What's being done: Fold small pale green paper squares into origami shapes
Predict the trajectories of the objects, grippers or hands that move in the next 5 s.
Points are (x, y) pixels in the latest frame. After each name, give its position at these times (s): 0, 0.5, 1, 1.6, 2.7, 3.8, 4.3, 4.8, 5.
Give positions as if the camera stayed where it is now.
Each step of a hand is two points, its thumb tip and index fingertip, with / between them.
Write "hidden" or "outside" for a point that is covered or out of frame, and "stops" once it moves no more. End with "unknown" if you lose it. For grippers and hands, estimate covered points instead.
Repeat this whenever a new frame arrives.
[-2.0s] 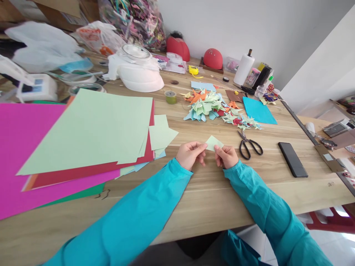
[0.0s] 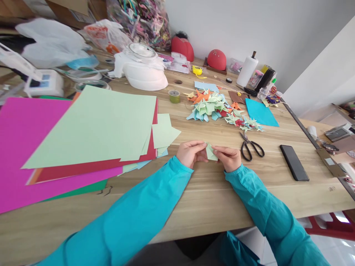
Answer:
small pale green folded paper: (211, 152) (210, 152) (209, 156) (209, 156) (209, 158) (210, 155) (209, 157) (208, 159) (208, 160)
left hand: (209, 144)/(208, 145) (211, 144)/(211, 145) (213, 148)/(213, 148) (210, 143)/(212, 150) (214, 150)/(211, 154) (214, 158)/(213, 153) (215, 155)/(213, 154) (215, 151)/(209, 157) (213, 148)/(211, 156)
right hand: (213, 152)/(211, 148) (215, 150)/(210, 147) (208, 156)/(208, 156) (208, 157)/(208, 158) (210, 155)/(209, 159) (210, 154)/(211, 158) (210, 155)/(211, 159) stops

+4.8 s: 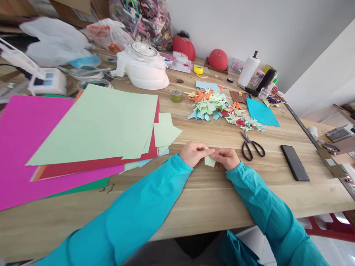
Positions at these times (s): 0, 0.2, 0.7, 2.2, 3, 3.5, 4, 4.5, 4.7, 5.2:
small pale green folded paper: (209, 158) (209, 159) (210, 157) (214, 155) (216, 149) stops
left hand: (216, 150)/(210, 156) (214, 147)/(212, 155) (215, 149)/(210, 153) (214, 147)/(214, 149) (216, 151)/(218, 149) (218, 152)/(217, 153) (217, 151)/(216, 153) (214, 152)/(215, 156) (213, 153)/(214, 157) (214, 150)/(214, 153)
right hand: (211, 156)/(211, 160) (210, 156)/(211, 160) (210, 155)/(211, 159) (215, 150)/(214, 152) (216, 151)/(217, 150) (219, 148)/(221, 155) (220, 146)/(219, 150) (214, 150)/(215, 151) (214, 151)/(215, 152) (215, 149)/(216, 149)

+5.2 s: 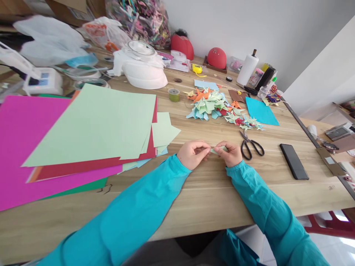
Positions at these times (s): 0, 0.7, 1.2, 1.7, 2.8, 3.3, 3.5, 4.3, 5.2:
small pale green folded paper: (215, 150) (217, 149) (218, 152) (217, 148) (208, 142) (212, 139) (210, 142) (208, 145) (210, 146)
left hand: (212, 149)/(212, 152) (209, 146)/(212, 147) (212, 150)/(210, 152) (215, 147)/(212, 150) (209, 130)/(206, 141) (213, 135)/(212, 138) (214, 135)/(212, 138) (209, 133)/(209, 140) (212, 135)/(208, 144)
right hand: (214, 149)/(215, 149) (216, 147)/(217, 148) (220, 144)/(220, 151) (212, 148)/(215, 151) (211, 138)/(210, 148) (213, 137)/(211, 147) (211, 140)/(210, 149) (208, 141)/(208, 152) (209, 142)/(208, 152)

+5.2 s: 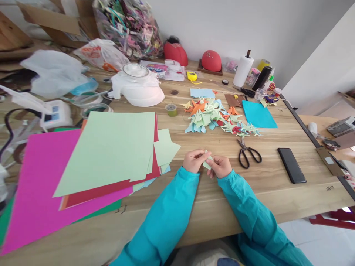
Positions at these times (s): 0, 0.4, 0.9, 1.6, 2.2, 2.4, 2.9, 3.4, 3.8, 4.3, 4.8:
small pale green folded paper: (207, 162) (206, 162) (208, 158) (212, 152) (213, 151) (212, 154) (212, 158) (212, 159) (212, 158) (212, 156) (213, 153)
left hand: (209, 152)/(207, 159) (207, 151)/(205, 159) (206, 148)/(207, 158) (211, 154)/(209, 152) (212, 157)/(210, 151) (211, 154)/(210, 152) (212, 155)/(211, 152) (212, 154)/(211, 154) (212, 155)/(211, 154) (210, 150)/(210, 153) (209, 151)/(211, 149)
right hand: (206, 159)/(206, 167) (207, 160)/(207, 166) (207, 158)/(208, 164) (213, 154)/(213, 153) (215, 156)/(212, 152) (215, 154)/(212, 151) (213, 156)/(211, 150) (214, 155)/(213, 152) (214, 154)/(214, 156) (214, 156)/(214, 150) (216, 152)/(216, 149)

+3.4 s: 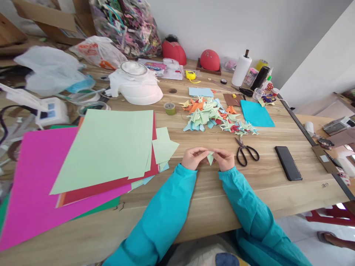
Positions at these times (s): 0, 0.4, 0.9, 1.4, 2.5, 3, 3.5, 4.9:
small pale green folded paper: (210, 157) (210, 156) (210, 154) (212, 151) stops

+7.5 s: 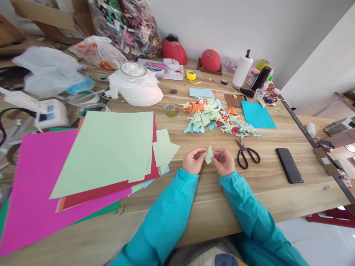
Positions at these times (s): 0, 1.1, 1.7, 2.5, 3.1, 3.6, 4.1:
left hand: (208, 152)/(207, 151) (210, 154)/(210, 151) (210, 156)/(211, 154) (214, 161)/(209, 163) (212, 161)/(209, 155) (211, 158)/(210, 154) (211, 156)/(208, 154)

